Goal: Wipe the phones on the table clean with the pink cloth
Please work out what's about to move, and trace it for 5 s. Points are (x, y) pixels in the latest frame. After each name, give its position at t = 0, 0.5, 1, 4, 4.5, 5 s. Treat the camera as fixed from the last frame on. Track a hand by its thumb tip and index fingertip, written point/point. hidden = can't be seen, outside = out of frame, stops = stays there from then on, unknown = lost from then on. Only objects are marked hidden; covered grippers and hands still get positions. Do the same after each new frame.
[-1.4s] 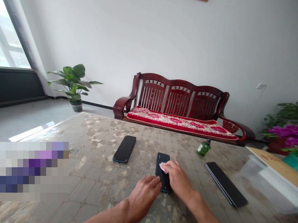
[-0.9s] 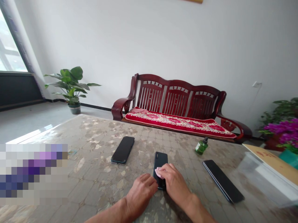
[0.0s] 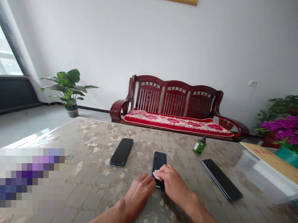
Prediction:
pink cloth: (157, 175) (169, 168) (170, 169) (165, 166) (170, 167) (170, 167)
dark navy smartphone: (159, 169) (160, 170) (160, 169) (171, 172) (217, 174) (217, 176)
left hand: (154, 187)/(153, 190) (155, 182)/(157, 178) (164, 194)/(159, 170) (164, 194)/(165, 177) (160, 188)/(164, 181) (160, 188)/(165, 186)
right hand: (161, 174)/(156, 179) (169, 171)/(165, 170) (168, 174)/(166, 173) (169, 173)/(176, 153) (216, 177)/(214, 158) (216, 178)/(214, 163)

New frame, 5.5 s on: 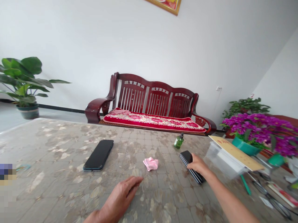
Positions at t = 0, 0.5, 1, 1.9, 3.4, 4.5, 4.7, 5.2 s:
pink cloth: (151, 164) (151, 164) (149, 163) (151, 165) (161, 157) (155, 150) (148, 164) (142, 160)
blue smartphone with black screen: (99, 154) (99, 154) (99, 154) (103, 153) (144, 165) (145, 171) stops
left hand: (139, 186)/(145, 185) (136, 186)/(144, 183) (115, 168)/(118, 153) (103, 161)/(101, 150) (139, 181)/(143, 161) (140, 190)/(144, 170) (139, 195)/(146, 173) (138, 192)/(146, 175)
right hand: (190, 168)/(189, 157) (179, 161)/(178, 151) (151, 165)/(151, 158) (153, 166)/(150, 165) (159, 157)/(156, 156) (158, 157)/(155, 155) (153, 169)/(145, 160) (148, 173)/(141, 161)

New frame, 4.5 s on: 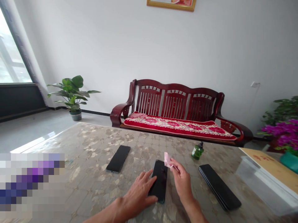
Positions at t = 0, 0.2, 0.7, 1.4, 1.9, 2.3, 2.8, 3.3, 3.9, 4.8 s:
pink cloth: (168, 161) (161, 174) (156, 169) (158, 172) (157, 167) (155, 176) (158, 182) (160, 178) (162, 173) (156, 164)
left hand: (153, 200)/(157, 179) (152, 204)/(159, 183) (152, 201)/(160, 185) (150, 188)/(156, 189) (148, 177)/(148, 165) (154, 174)/(150, 159) (154, 180)/(156, 167) (153, 178)/(156, 173) (155, 172)/(153, 181) (155, 201)/(158, 190)
right hand: (173, 168)/(169, 164) (167, 179)/(158, 168) (163, 183)/(155, 168) (165, 166)/(163, 160) (163, 164)/(163, 162) (160, 167)/(162, 158) (163, 171)/(163, 165) (165, 172)/(162, 168) (167, 169)/(164, 168) (164, 174)/(156, 164)

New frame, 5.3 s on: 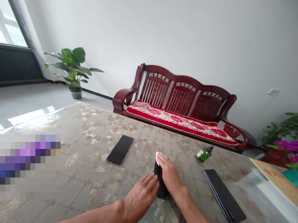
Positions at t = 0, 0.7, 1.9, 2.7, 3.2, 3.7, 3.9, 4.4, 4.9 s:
pink cloth: (158, 158) (158, 167) (159, 166) (158, 151) (160, 167) (158, 171) (158, 171) (165, 161) (159, 163)
blue smartphone with black screen: (161, 178) (161, 175) (159, 169) (159, 166) (159, 166) (158, 166) (158, 166) (157, 161) (159, 161)
left hand: (156, 195)/(159, 185) (156, 195)/(160, 186) (153, 185)/(159, 176) (154, 182)/(158, 175) (152, 169)/(154, 170) (150, 162)/(167, 159) (149, 164)/(168, 160) (147, 169)/(150, 156) (150, 170)/(151, 154)
right hand: (164, 165)/(155, 156) (164, 175)/(153, 163) (164, 173)/(155, 163) (154, 159)/(154, 152) (161, 178)/(155, 166) (162, 180)/(153, 169) (161, 179)/(152, 169) (169, 167)/(160, 159) (163, 171)/(155, 161)

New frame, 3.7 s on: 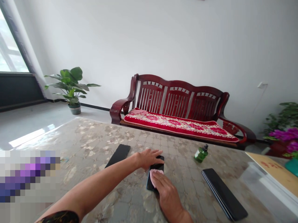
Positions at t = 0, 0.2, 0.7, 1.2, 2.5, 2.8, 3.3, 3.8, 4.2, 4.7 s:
pink cloth: (155, 176) (155, 176) (161, 165) (156, 168) (159, 166) (164, 164) (164, 159) (164, 157) (152, 163) (153, 162)
blue smartphone with black screen: (156, 172) (156, 172) (155, 166) (157, 166) stops
left hand: (148, 169)/(164, 164) (147, 170)/(165, 164) (145, 175)/(148, 162) stops
right hand: (160, 184)/(150, 174) (159, 184)/(149, 175) (166, 171)/(157, 164) (161, 176)/(152, 166) (162, 175)/(154, 164) (167, 171)/(158, 162) (167, 165)/(159, 157) (168, 163)/(160, 156) (156, 170)/(147, 161) (157, 168)/(148, 160)

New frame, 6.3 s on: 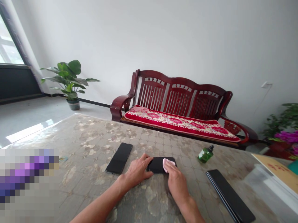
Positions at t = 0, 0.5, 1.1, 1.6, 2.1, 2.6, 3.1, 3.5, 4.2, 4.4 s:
pink cloth: (167, 164) (171, 161) (155, 158) (163, 156) (166, 155) (168, 155) (161, 156) (158, 156) (162, 156) (171, 155)
left hand: (150, 173)/(154, 160) (153, 170)/(154, 163) (152, 164)/(149, 166) (151, 163)/(149, 164) stops
right hand: (170, 171)/(160, 162) (177, 168)/(168, 159) (162, 168)/(154, 157) (169, 166)/(161, 154) (170, 164)/(163, 153) (173, 163)/(165, 153) (167, 165)/(160, 154) (164, 167)/(157, 155) (167, 163)/(161, 154) (175, 161)/(170, 154)

